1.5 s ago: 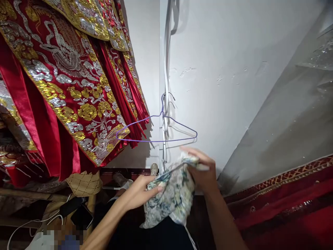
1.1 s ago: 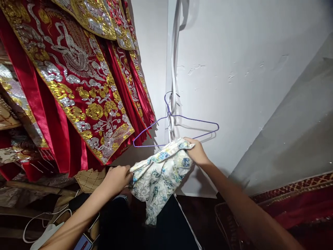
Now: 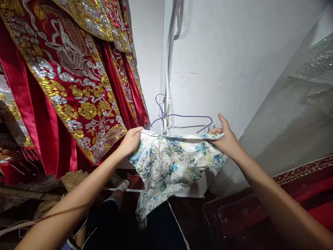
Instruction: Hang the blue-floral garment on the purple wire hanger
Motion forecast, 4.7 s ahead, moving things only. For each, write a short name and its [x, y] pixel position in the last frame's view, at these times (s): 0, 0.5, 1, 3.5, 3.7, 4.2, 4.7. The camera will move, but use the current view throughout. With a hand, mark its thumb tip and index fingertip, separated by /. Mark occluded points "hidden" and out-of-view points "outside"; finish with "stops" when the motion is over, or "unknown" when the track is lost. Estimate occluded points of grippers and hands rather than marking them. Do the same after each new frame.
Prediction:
blue-floral white garment: [169, 165] [168, 161] [163, 161] [157, 169] [156, 171] [152, 164] [152, 162]
purple wire hanger: [169, 125] [168, 124] [164, 124] [168, 139] stops
left hand: [141, 135]/[143, 140] [136, 124]/[135, 127] [135, 130]/[136, 130] [151, 224]/[157, 206] [152, 215]/[154, 200] [167, 206]/[170, 206] [158, 200]/[161, 201]
right hand: [203, 138]/[221, 115] [210, 129]/[207, 134] [205, 142]/[194, 143] [171, 198]/[170, 210] [172, 196]/[175, 214] [165, 201]/[167, 217] [174, 128]/[171, 136]

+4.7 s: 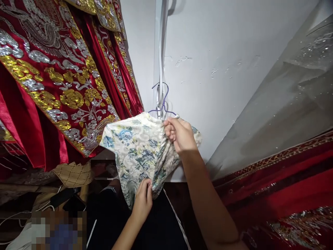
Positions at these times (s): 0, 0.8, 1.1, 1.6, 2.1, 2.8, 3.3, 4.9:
blue-floral white garment: [146, 151] [147, 149] [151, 152] [152, 178] [158, 193] [146, 165] [152, 176] [175, 154]
left hand: [152, 185]/[155, 187] [120, 116]/[120, 115] [113, 148]/[116, 148] [132, 161]/[135, 162] [160, 161]/[169, 155] [121, 167]/[116, 175] [144, 165]/[144, 188] [137, 113]/[134, 121]
right hand: [167, 116]/[164, 125] [156, 154]/[157, 163] [156, 177]/[156, 188] [159, 183]/[159, 193] [169, 160]/[158, 176] [168, 132]/[163, 130] [174, 137]/[174, 142] [199, 111]/[199, 121]

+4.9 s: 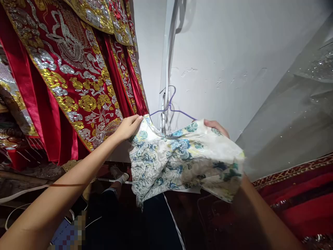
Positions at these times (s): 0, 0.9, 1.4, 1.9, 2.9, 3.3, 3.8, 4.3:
blue-floral white garment: [177, 160] [124, 189] [135, 161] [147, 148] [145, 155] [145, 148] [150, 153] [154, 161]
purple wire hanger: [169, 122] [136, 149] [154, 123] [164, 115] [160, 127] stops
left hand: [143, 118]/[140, 126] [135, 126]/[126, 152] unknown
right hand: [202, 119]/[202, 129] [155, 175]/[158, 132] [164, 134]/[163, 123] [176, 130]/[179, 118] [159, 180]/[159, 194] [149, 188]/[147, 197] [161, 131]/[158, 135] [162, 132]/[158, 137]

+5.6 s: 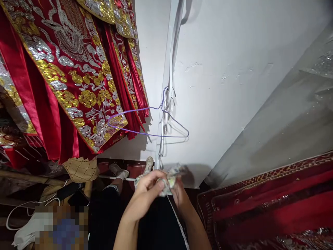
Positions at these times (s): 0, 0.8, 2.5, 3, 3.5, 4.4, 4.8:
blue-floral white garment: [165, 182] [151, 196] [166, 158] [169, 157] [156, 174] [155, 148] [159, 158]
purple wire hanger: [152, 122] [152, 122] [167, 120] [164, 119] [146, 127] [183, 114] [166, 125]
left hand: [162, 180]/[164, 183] [138, 191]/[129, 199] [138, 120]/[142, 120] [141, 116]/[141, 115] [143, 123]/[145, 121] unknown
right hand: [176, 175]/[159, 177] [166, 174]/[168, 173] [203, 133]/[205, 126] unknown

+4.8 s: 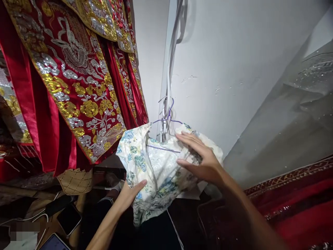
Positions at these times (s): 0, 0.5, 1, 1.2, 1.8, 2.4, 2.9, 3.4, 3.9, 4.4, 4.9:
blue-floral white garment: [159, 168] [146, 164] [146, 163] [149, 163] [153, 153] [151, 162] [156, 164] [169, 159] [158, 158] [164, 171] [172, 190]
left hand: [146, 180]/[143, 168] [148, 187]/[146, 177] [141, 182]/[136, 176] [131, 182]/[122, 178] [151, 194]/[152, 195] [155, 201]/[157, 208] [159, 197]/[156, 205] [170, 138]/[172, 139] [114, 144]/[116, 140] [142, 167]/[141, 173] [146, 173]/[148, 181]
right hand: [179, 160]/[176, 138] [154, 190]/[157, 202] [160, 190]/[164, 202] [156, 193]/[161, 204] [152, 191]/[155, 204] [167, 157]/[166, 167] [173, 131]/[171, 139] [175, 136]/[172, 144] [168, 171]/[167, 182] [176, 186]/[177, 198] [169, 197]/[170, 209]

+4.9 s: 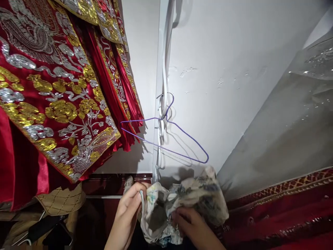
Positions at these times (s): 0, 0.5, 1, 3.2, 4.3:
blue-floral white garment: [177, 207] [182, 203] [172, 205] [177, 178] hidden
purple wire hanger: [164, 137] [164, 137] [164, 137] [166, 127] hidden
left hand: [143, 191]/[147, 200] [188, 211]/[192, 204] [154, 201]/[142, 208] [141, 136]/[139, 142] unknown

